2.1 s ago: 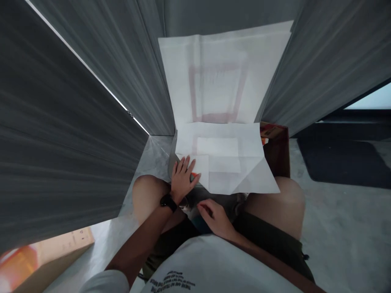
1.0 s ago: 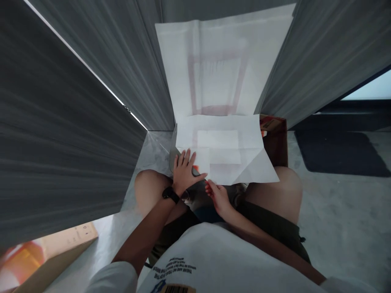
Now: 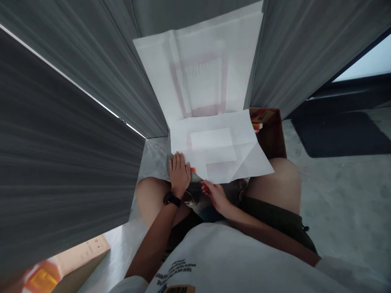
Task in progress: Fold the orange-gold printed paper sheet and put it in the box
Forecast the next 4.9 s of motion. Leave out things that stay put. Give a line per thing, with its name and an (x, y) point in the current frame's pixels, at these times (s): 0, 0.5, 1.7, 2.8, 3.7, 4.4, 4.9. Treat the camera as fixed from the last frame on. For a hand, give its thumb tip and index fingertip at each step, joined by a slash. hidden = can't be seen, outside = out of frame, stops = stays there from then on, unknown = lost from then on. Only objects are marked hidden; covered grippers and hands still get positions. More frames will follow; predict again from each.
white paper sheet with orange-gold print: (215, 146) (215, 147) (215, 147) (220, 155) (218, 158) (212, 162) (207, 160)
left hand: (188, 164)/(182, 153) (185, 162)/(175, 153) (178, 171)/(168, 169) (189, 170)/(186, 179) (184, 176)/(181, 179) (190, 181)/(186, 183) (194, 187)/(192, 191)
right hand: (203, 180)/(201, 184) (204, 180)/(202, 183) (204, 181)/(201, 184) (216, 193)/(210, 197) (222, 195)/(220, 197) (249, 188)/(248, 182) (234, 174)/(238, 180)

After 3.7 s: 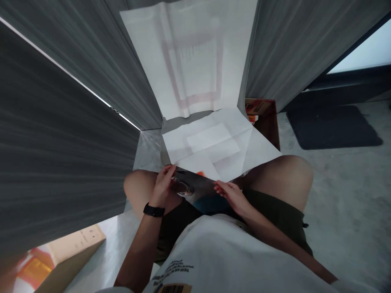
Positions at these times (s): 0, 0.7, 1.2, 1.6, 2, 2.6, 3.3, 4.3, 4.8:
white paper sheet with orange-gold print: (212, 146) (206, 149) (201, 147) (202, 149) (201, 149) (201, 151) (207, 153) (202, 159) (205, 163)
left hand: (177, 162)/(175, 166) (183, 168)/(180, 170) (187, 173)/(186, 179) (193, 178)/(188, 185) (194, 177)/(190, 185) (193, 177)/(191, 179) (195, 177)/(196, 183) (191, 183)/(184, 177) (192, 193)/(178, 184)
right hand: (215, 181)/(213, 184) (241, 174)/(241, 169) (227, 161)/(232, 168) (230, 162)/(229, 168) (228, 159)/(231, 166) (225, 161)/(233, 172) (239, 158)/(240, 162) (210, 187)/(209, 186) (212, 194)/(212, 190)

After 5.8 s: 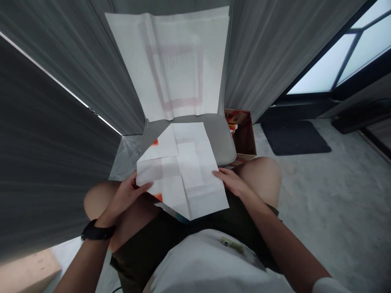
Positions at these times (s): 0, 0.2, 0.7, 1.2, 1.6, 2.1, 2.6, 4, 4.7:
white paper sheet with orange-gold print: (182, 169) (182, 170) (198, 142) (196, 145) (199, 144) (202, 141) (202, 139) (198, 134) (199, 134)
left hand: (155, 182)/(152, 171) (151, 181)/(149, 170) (163, 128)/(161, 112) (155, 164)/(153, 163) (173, 173)/(175, 181) (174, 158)/(176, 155) (182, 162)/(185, 157) (189, 169)/(189, 154) (189, 169)/(188, 155)
right hand: (211, 172)/(211, 173) (212, 169)/(212, 170) (213, 162)/(216, 165) (212, 168)/(213, 178) (191, 186)/(184, 170) (199, 165)/(203, 170) (200, 153)/(204, 159) (201, 167)/(200, 160) (196, 167)/(197, 156)

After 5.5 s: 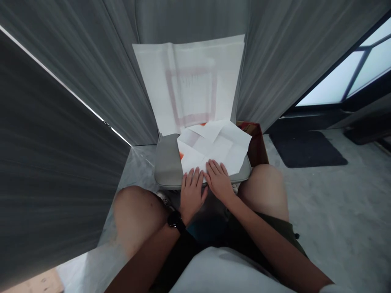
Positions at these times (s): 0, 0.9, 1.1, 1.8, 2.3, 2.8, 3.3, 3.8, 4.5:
left hand: (205, 187)/(204, 172) (203, 185)/(203, 170) (203, 186)/(203, 170) (191, 196)/(197, 182) (176, 194)/(177, 182) (190, 182)/(192, 189) (191, 185)/(191, 188) (185, 184)/(189, 188) (188, 183)/(188, 188)
right hand: (205, 173)/(204, 163) (205, 173)/(204, 162) (204, 176)/(205, 162) (220, 175)/(222, 160) (220, 174)/(222, 160) (220, 175)/(222, 159) (220, 175)/(222, 159) (220, 175)/(219, 162) (202, 188)/(195, 175)

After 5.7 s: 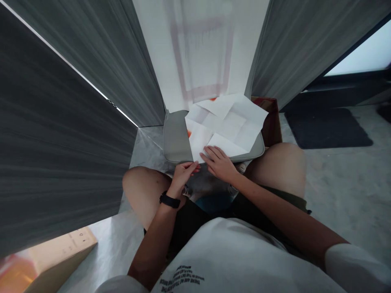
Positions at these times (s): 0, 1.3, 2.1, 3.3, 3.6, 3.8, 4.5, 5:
white paper sheet with orange-gold print: (224, 126) (223, 127) (223, 127) (221, 131) (220, 131) (219, 134) (203, 146) (198, 142)
left hand: (200, 161)/(200, 166) (197, 161)/(199, 167) (199, 161)/(200, 167) (199, 163)/(199, 168) (196, 161)/(195, 166) (184, 154)/(183, 159) (156, 144)/(148, 141) (215, 150)/(215, 143)
right hand: (208, 165)/(199, 155) (205, 164)/(198, 154) (208, 164)/(201, 152) (230, 164)/(226, 148) (234, 164)/(236, 147) (230, 175)/(232, 158) (249, 164)/(237, 154) (230, 149)/(231, 150)

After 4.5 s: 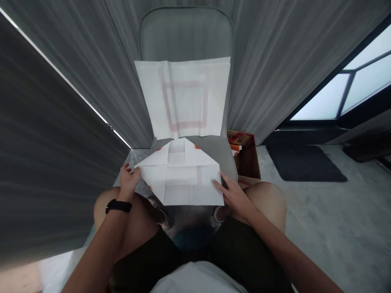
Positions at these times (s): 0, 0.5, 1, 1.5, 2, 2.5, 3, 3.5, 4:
white paper sheet with orange-gold print: (182, 173) (176, 169) (177, 167) (172, 167) stops
left hand: (138, 168)/(132, 164) (188, 177)/(190, 170) (193, 173)/(193, 172) (189, 171)/(187, 175) (188, 170)/(187, 170) (188, 170)/(190, 161) (188, 170)/(185, 159) (189, 171)/(186, 159) (189, 172)/(194, 166)
right hand: (225, 193)/(213, 182) (205, 177)/(208, 178) (201, 174)/(205, 176) (203, 174)/(200, 167) (201, 179)/(199, 168) (211, 173)/(209, 161) (211, 174)/(210, 162) (201, 176)/(199, 164) (202, 174)/(199, 164)

